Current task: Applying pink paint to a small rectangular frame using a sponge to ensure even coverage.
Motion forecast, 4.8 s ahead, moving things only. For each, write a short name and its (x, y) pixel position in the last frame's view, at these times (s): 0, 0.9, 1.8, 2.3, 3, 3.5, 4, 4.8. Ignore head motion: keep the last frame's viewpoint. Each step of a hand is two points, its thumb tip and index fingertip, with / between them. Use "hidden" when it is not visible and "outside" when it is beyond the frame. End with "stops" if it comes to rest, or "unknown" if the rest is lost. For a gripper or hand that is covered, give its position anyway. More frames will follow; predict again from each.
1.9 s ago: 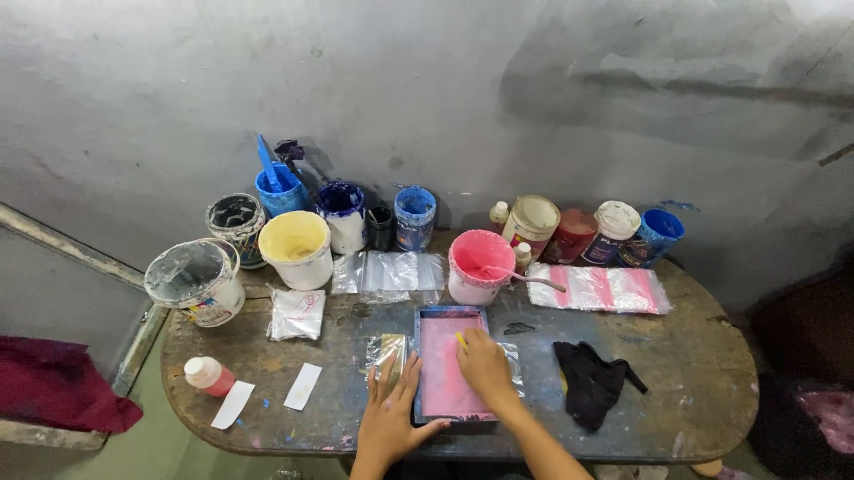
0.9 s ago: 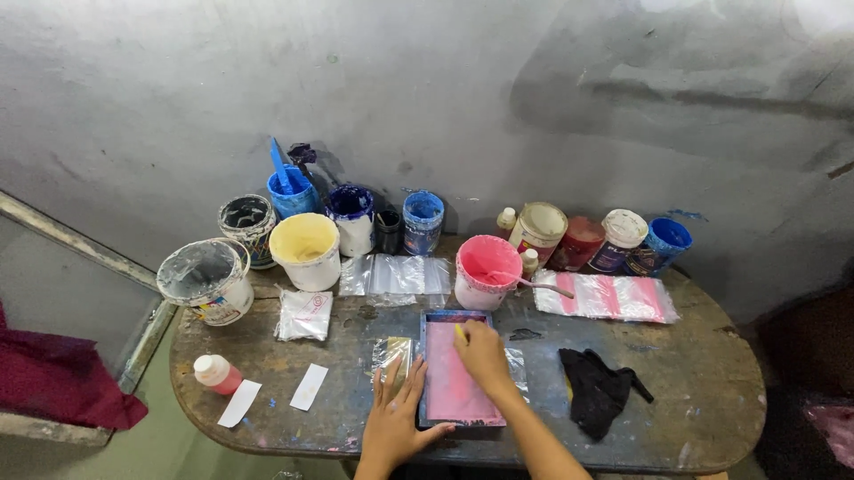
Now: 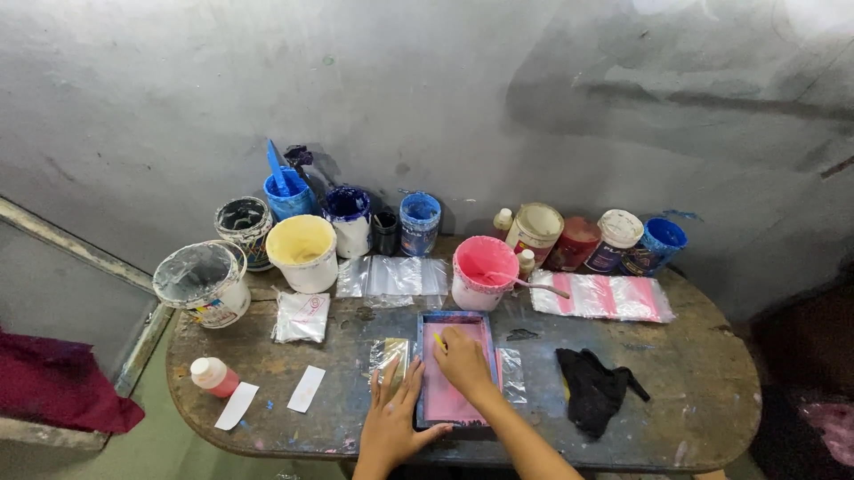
small yellow sponge: (440, 343) (449, 389) (455, 341) (455, 399) (449, 354) (451, 396) (451, 339) (453, 403)
left hand: (451, 428)/(421, 365) (452, 428)/(421, 365) (424, 357)/(418, 332) stops
right hand: (438, 342)/(447, 350) (448, 397)/(449, 394) (455, 347)/(452, 342) (458, 402)/(457, 398) (457, 361)/(446, 356) (467, 407)/(448, 405) (452, 343)/(447, 341) (454, 410)/(452, 405)

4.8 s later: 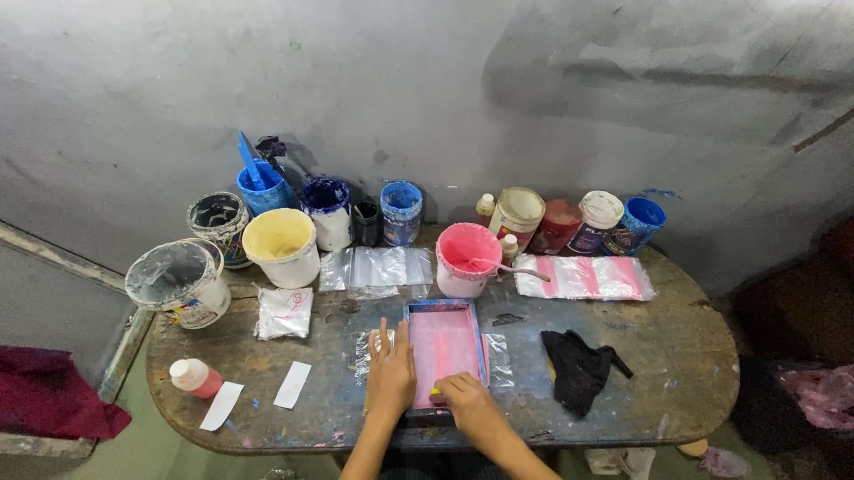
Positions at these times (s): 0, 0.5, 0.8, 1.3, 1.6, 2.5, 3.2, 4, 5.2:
small yellow sponge: (438, 391) (439, 322) (441, 371) (456, 316) (459, 347) (451, 380) (441, 330) (438, 327) (448, 410)
left hand: (409, 346)/(404, 320) (408, 348)/(404, 318) (407, 349)/(407, 318) (407, 352)/(408, 320) (407, 353)/(411, 321) (408, 352)/(411, 319) (406, 353)/(410, 319) (405, 354)/(411, 320) (401, 370)/(382, 384)
right hand: (438, 398)/(437, 394) (438, 329)/(437, 327) (442, 382)/(441, 378) (454, 324)/(452, 325) (457, 358)/(456, 356) (443, 389)/(451, 394) (435, 339)/(436, 341) (437, 330)/(433, 331) (503, 363)/(514, 346)

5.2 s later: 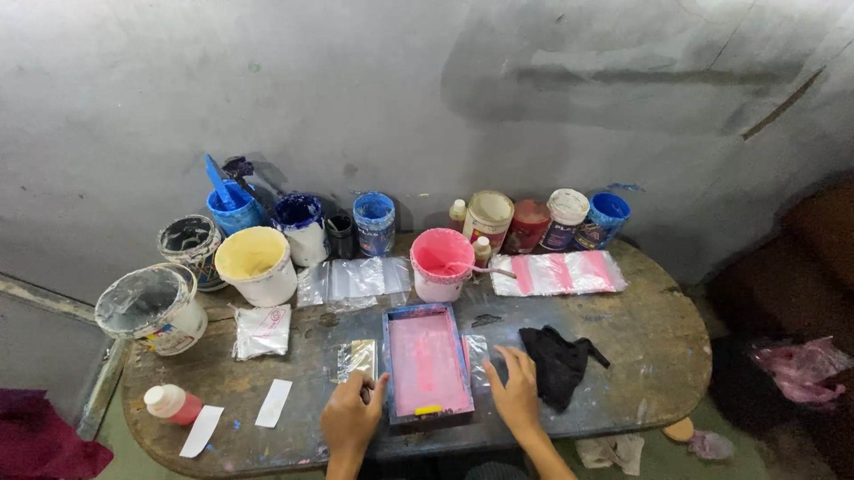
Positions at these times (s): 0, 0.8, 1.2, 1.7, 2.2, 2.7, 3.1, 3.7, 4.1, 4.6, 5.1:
blue rectangular frame with pink screen: (427, 363) (426, 364) (424, 361) (423, 360) (415, 356) (372, 356) (403, 361) stops
clear plastic zip bag: (415, 364) (414, 364) (415, 364) (415, 364) (417, 364) (426, 364) (433, 366) (444, 362) stops
left hand: (385, 380)/(367, 395) (395, 384)/(380, 393) (393, 380)/(378, 391) (390, 381)/(378, 390) (382, 380)/(369, 396) (340, 382)/(328, 392) (369, 383)/(359, 392) (374, 380)/(363, 387) (375, 383)/(362, 392) (339, 377)/(343, 379) (339, 376)/(333, 369)
right hand: (486, 364)/(496, 346) (485, 373)/(500, 351) (486, 372)/(501, 351) (485, 372)/(501, 352) (485, 373)/(500, 352) (498, 365)/(502, 353) (501, 372)/(506, 362) (512, 367)/(512, 360) (513, 367)/(513, 360) (521, 364)/(523, 354) (526, 363)/(524, 353)

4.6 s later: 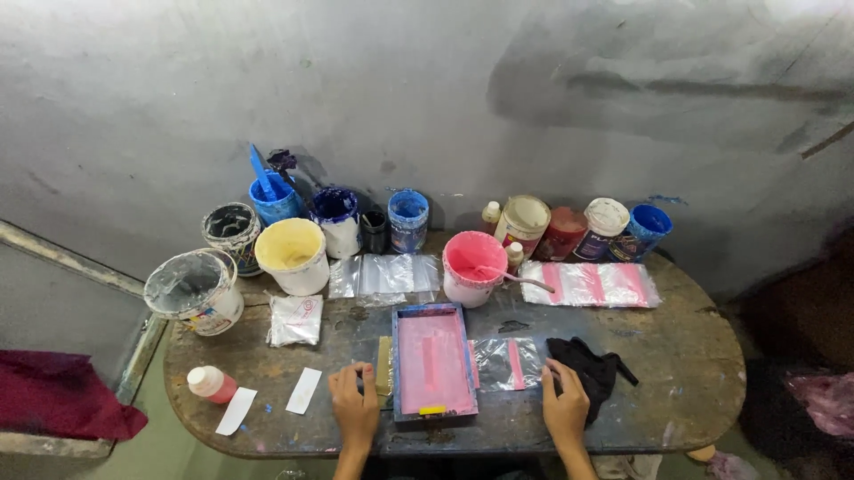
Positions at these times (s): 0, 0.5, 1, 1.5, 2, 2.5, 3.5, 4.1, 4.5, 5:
small yellow sponge: (432, 409) (432, 409) (427, 410) (420, 373) (431, 344) (445, 395) (420, 363) (420, 339) (425, 330) (413, 328)
left hand: (367, 370)/(369, 372) (366, 369)/(361, 362) (430, 420)/(391, 350) stops
right hand: (546, 372)/(548, 362) (551, 371)/(550, 361) (427, 429)/(426, 395) (424, 375)/(426, 378) (436, 341)/(441, 341) (445, 391)/(456, 390) (423, 343)/(436, 368) (431, 340)/(436, 339) (444, 329)/(442, 327) (431, 326)/(430, 323)

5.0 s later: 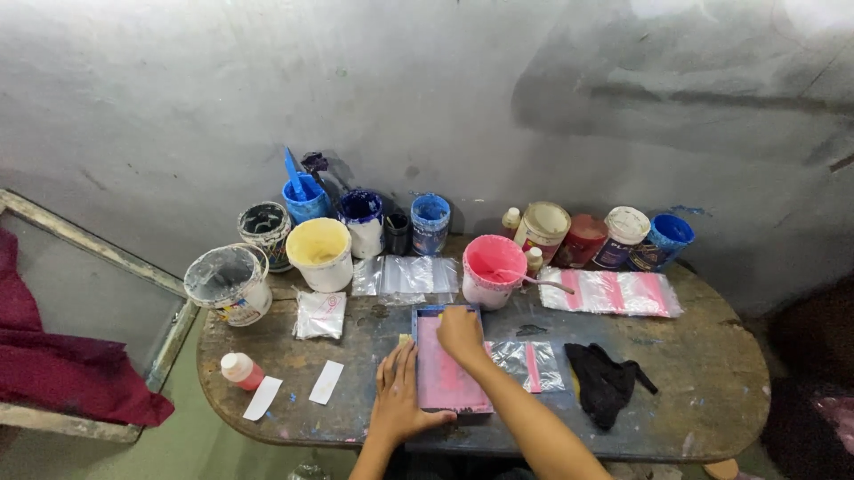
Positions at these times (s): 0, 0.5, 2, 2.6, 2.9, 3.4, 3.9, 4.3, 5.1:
small yellow sponge: (440, 319) (435, 331) (432, 353) (439, 373) (454, 340) (443, 351) (441, 389) (469, 340) (456, 352)
left hand: (456, 416)/(414, 347) (457, 416)/(414, 347) (457, 416)/(415, 348) (457, 415)/(416, 348) (458, 415)/(417, 347) (457, 414)/(417, 349) (458, 414)/(416, 346) (426, 376)/(408, 349) (461, 413)/(418, 343)
right hand: (452, 325)/(452, 322) (435, 335)/(442, 337) (436, 358)/(438, 358) (441, 380)/(448, 382) (446, 342)/(455, 346) (445, 354)/(439, 354) (437, 399)/(444, 394) (465, 345)/(462, 344) (460, 359)/(452, 350)

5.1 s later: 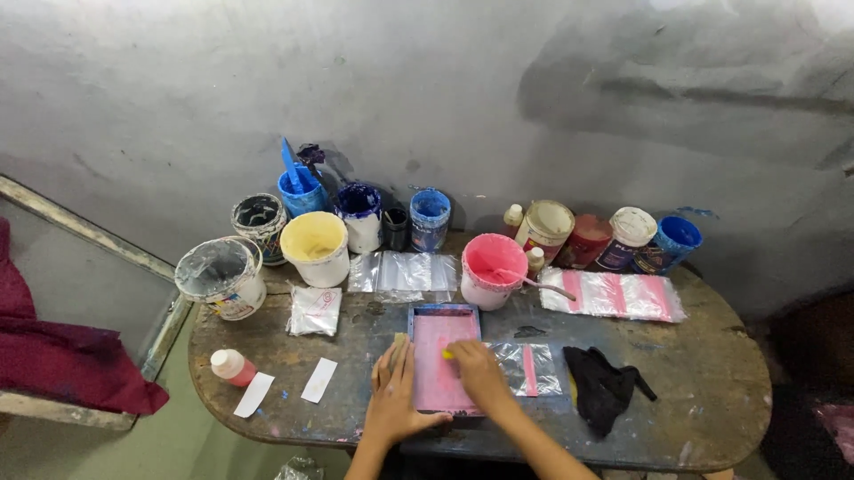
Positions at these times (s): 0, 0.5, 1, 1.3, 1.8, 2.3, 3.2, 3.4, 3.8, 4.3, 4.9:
small yellow sponge: (450, 353) (456, 363) (444, 332) (440, 377) (457, 322) (460, 383) (440, 340) (442, 331) (437, 394) (427, 311) (430, 371)
right hand: (453, 361)/(446, 351) (456, 372)/(450, 370) (447, 337)/(440, 332) (443, 387)/(437, 378) (460, 329)/(457, 326) (470, 397)/(457, 386) (440, 343)/(434, 349) (442, 337)/(438, 335) (443, 411)/(436, 396) (432, 318)/(426, 319) (441, 379)/(431, 383)

